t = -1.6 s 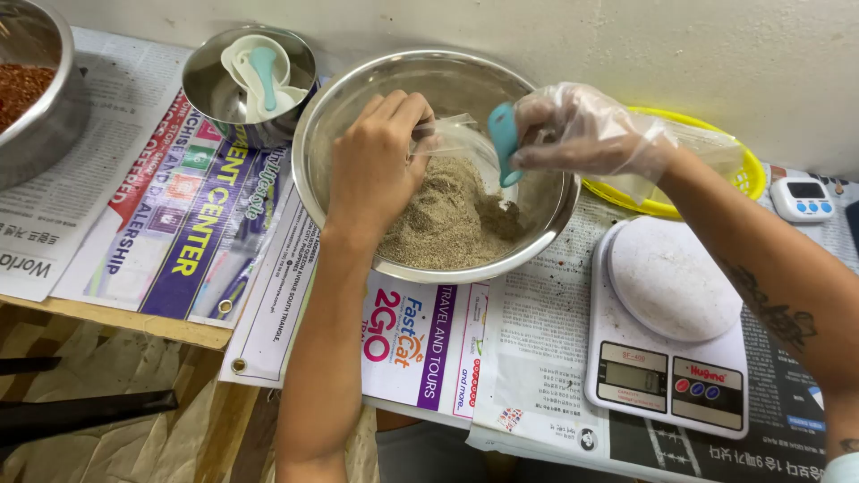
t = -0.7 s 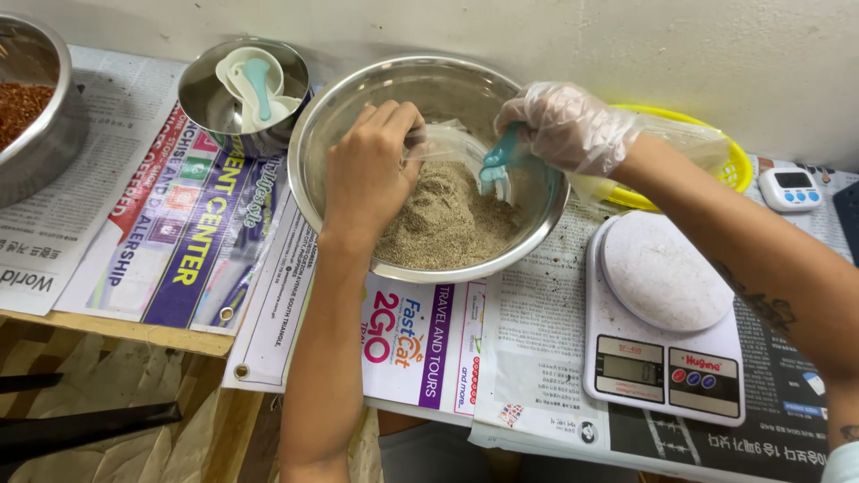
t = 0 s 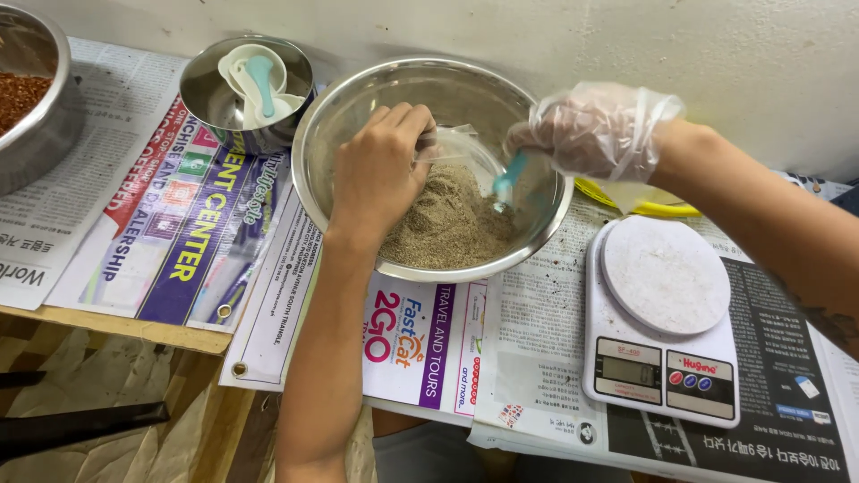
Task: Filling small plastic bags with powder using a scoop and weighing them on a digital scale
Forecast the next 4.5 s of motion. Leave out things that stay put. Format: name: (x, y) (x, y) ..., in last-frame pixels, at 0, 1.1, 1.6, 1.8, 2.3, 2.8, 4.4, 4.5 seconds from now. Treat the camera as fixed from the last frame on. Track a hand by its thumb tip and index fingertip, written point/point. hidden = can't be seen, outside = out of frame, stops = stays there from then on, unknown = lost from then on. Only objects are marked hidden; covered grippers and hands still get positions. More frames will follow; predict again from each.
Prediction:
teal measuring scoop: (511, 174) (517, 149) (518, 176) (510, 165) (520, 198) (512, 174) (499, 158) (496, 178)
right hand: (556, 149)/(512, 160) (522, 146)/(541, 159) (540, 155)/(539, 176) (514, 135)/(505, 149) (559, 160)/(527, 169) (546, 162)/(526, 166) (523, 146)/(512, 139) (526, 157)/(512, 155)

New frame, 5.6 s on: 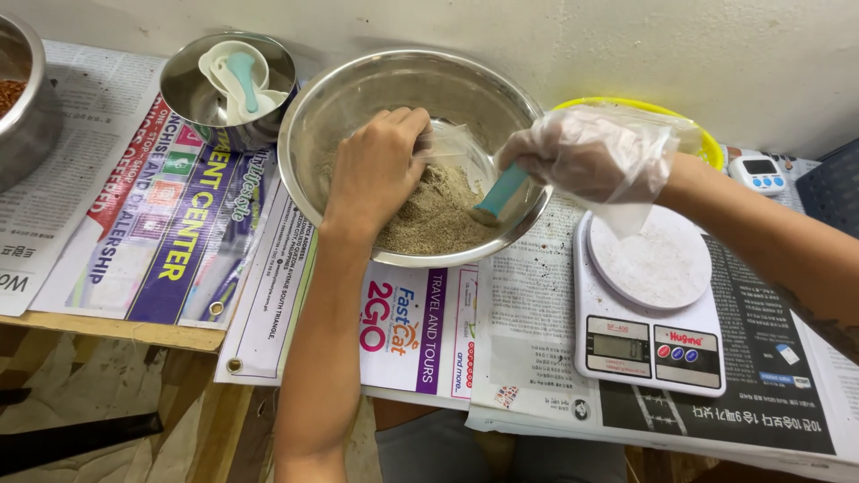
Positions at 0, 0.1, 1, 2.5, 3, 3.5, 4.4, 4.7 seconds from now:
teal measuring scoop: (501, 192) (506, 185) (497, 96) (520, 182) (486, 196) stops
small clear plastic bag: (440, 141) (442, 141) (432, 126) (531, 130) (717, 156) (696, 213) (697, 245) (708, 240)
left hand: (424, 156)/(421, 145) (423, 156)/(422, 146) (429, 153)/(415, 138) (523, 100)/(571, 114) (701, 192)/(683, 155) (668, 231)/(659, 212) (661, 244)/(660, 235) (669, 249)/(662, 240)
right hand: (516, 161)/(503, 165) (530, 147)/(512, 156) (551, 64)/(534, 69) (569, 179)/(562, 165) (688, 190)/(695, 180) (692, 217)/(699, 207) (683, 249)/(684, 238) (698, 245)/(690, 234)

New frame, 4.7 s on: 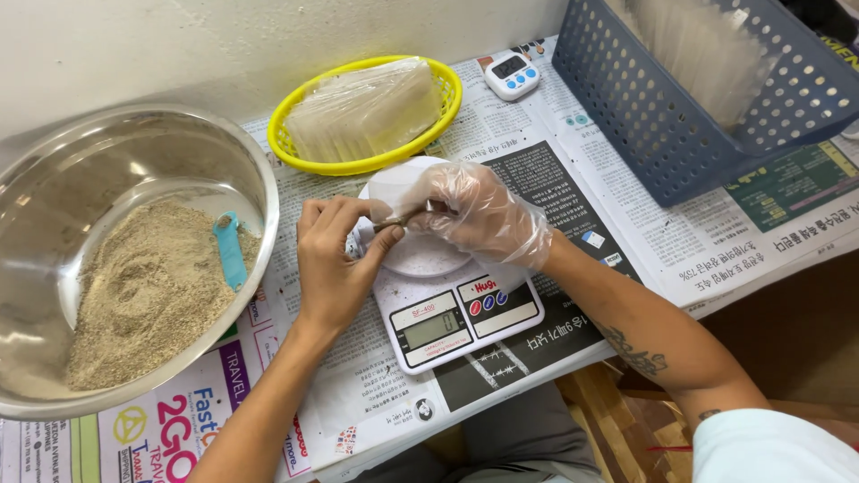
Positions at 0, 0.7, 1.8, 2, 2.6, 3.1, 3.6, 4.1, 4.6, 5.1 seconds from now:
left hand: (401, 224)/(389, 219) (397, 221)/(390, 229) (397, 229)/(379, 203) (396, 229)/(380, 207) (384, 221)/(378, 211) (379, 218)/(375, 211) (377, 218)/(374, 212) (386, 223)/(386, 213) (401, 233)/(406, 228) (391, 226)/(391, 207)
right hand: (403, 217)/(395, 207) (397, 200)/(412, 191) (435, 214)/(421, 170) (438, 220)/(423, 169) (438, 188)/(431, 163) (443, 184)/(435, 167) stops

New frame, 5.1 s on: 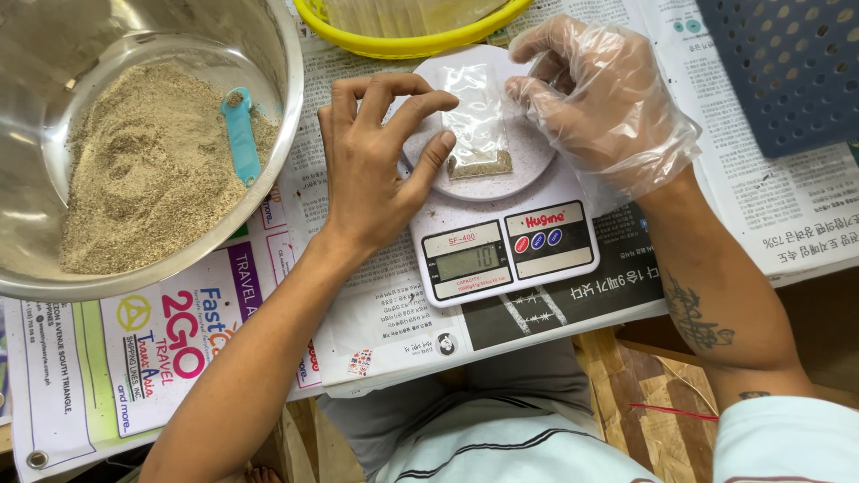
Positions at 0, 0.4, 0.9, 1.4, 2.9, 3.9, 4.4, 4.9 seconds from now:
small clear plastic bag: (475, 122) (475, 122) (474, 120) (444, 122) (493, 81) (492, 88) (492, 115) (477, 121)
left hand: (451, 131)/(454, 105) (444, 122)/(439, 95) (473, 124)/(422, 53) (415, 99)/(380, 69) (492, 109)/(478, 107) (453, 101)/(451, 101) (433, 104)/(415, 71) (396, 86)/(411, 67)
right hand: (520, 86)/(517, 61) (519, 84)/(518, 61) (523, 81)/(520, 59) (501, 93)/(501, 66) (493, 118)/(489, 105) (520, 94)/(529, 19) (516, 129)/(509, 66) (517, 85)/(519, 74)

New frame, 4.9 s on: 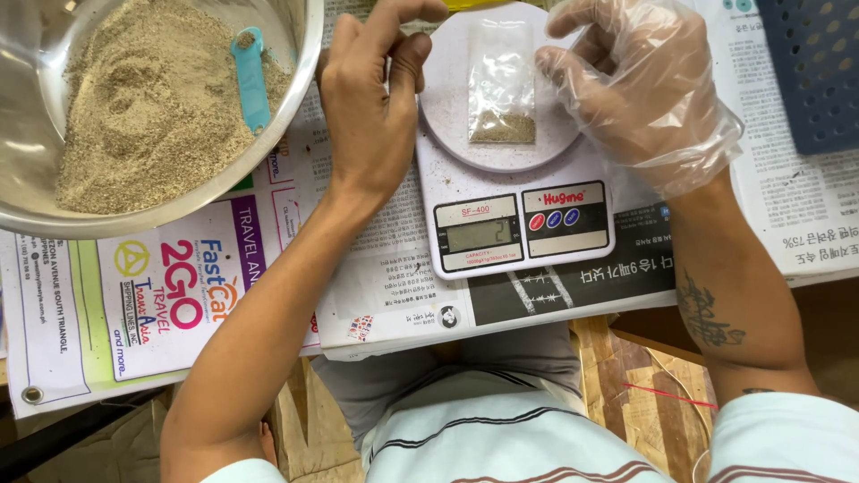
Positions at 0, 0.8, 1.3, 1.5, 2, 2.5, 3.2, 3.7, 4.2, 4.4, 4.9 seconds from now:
teal measuring scoop: (251, 79) (251, 79) (251, 79) (251, 79) (251, 79) (251, 79) (251, 79) (247, 64) outside outside (260, 14)
small clear plastic bag: (501, 85) (501, 85) (500, 84) (459, 74) (412, 92) outside outside outside outside outside outside
left hand: (420, 34)/(438, 13) (414, 33)/outside (509, 90)/(441, 20) (458, 81)/(427, 46) (397, 105)/(389, 122) outside outside outside outside (59, 12)/outside (27, 4)/outside
right hand: (550, 46)/(554, 33) (560, 37)/(564, 30) (564, 41)/(564, 27) (558, 46)/(560, 27) (423, 128)/(410, 105) (161, 46)/(184, 43) (224, 65)/(259, 57) (250, 85)/(238, 53) outside outside outside

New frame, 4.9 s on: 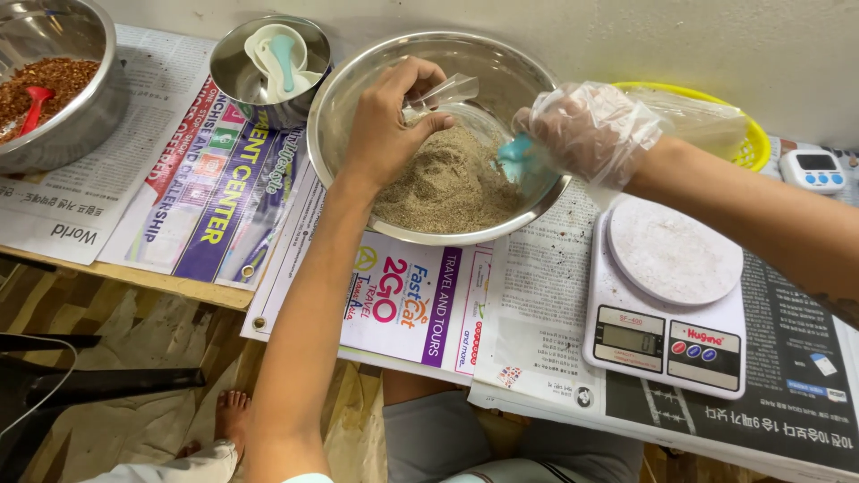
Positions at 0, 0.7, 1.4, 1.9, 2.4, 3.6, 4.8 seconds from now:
teal measuring scoop: (517, 148) (543, 130) (546, 81) (502, 56) (453, 29) (504, 134) hidden
small clear plastic bag: (443, 95) (446, 99) (444, 95) (430, 87) (413, 80) (415, 79) (388, 62)
left hand: (464, 120)/(444, 90) (462, 130)/(446, 92) (465, 124)/(444, 92) (462, 117)/(437, 87) (445, 101)/(443, 84) (449, 112)/(439, 97) (417, 79)/(429, 83)
right hand: (538, 139)/(529, 124) (578, 95)/(562, 102) (595, 36)/(577, 46) unknown

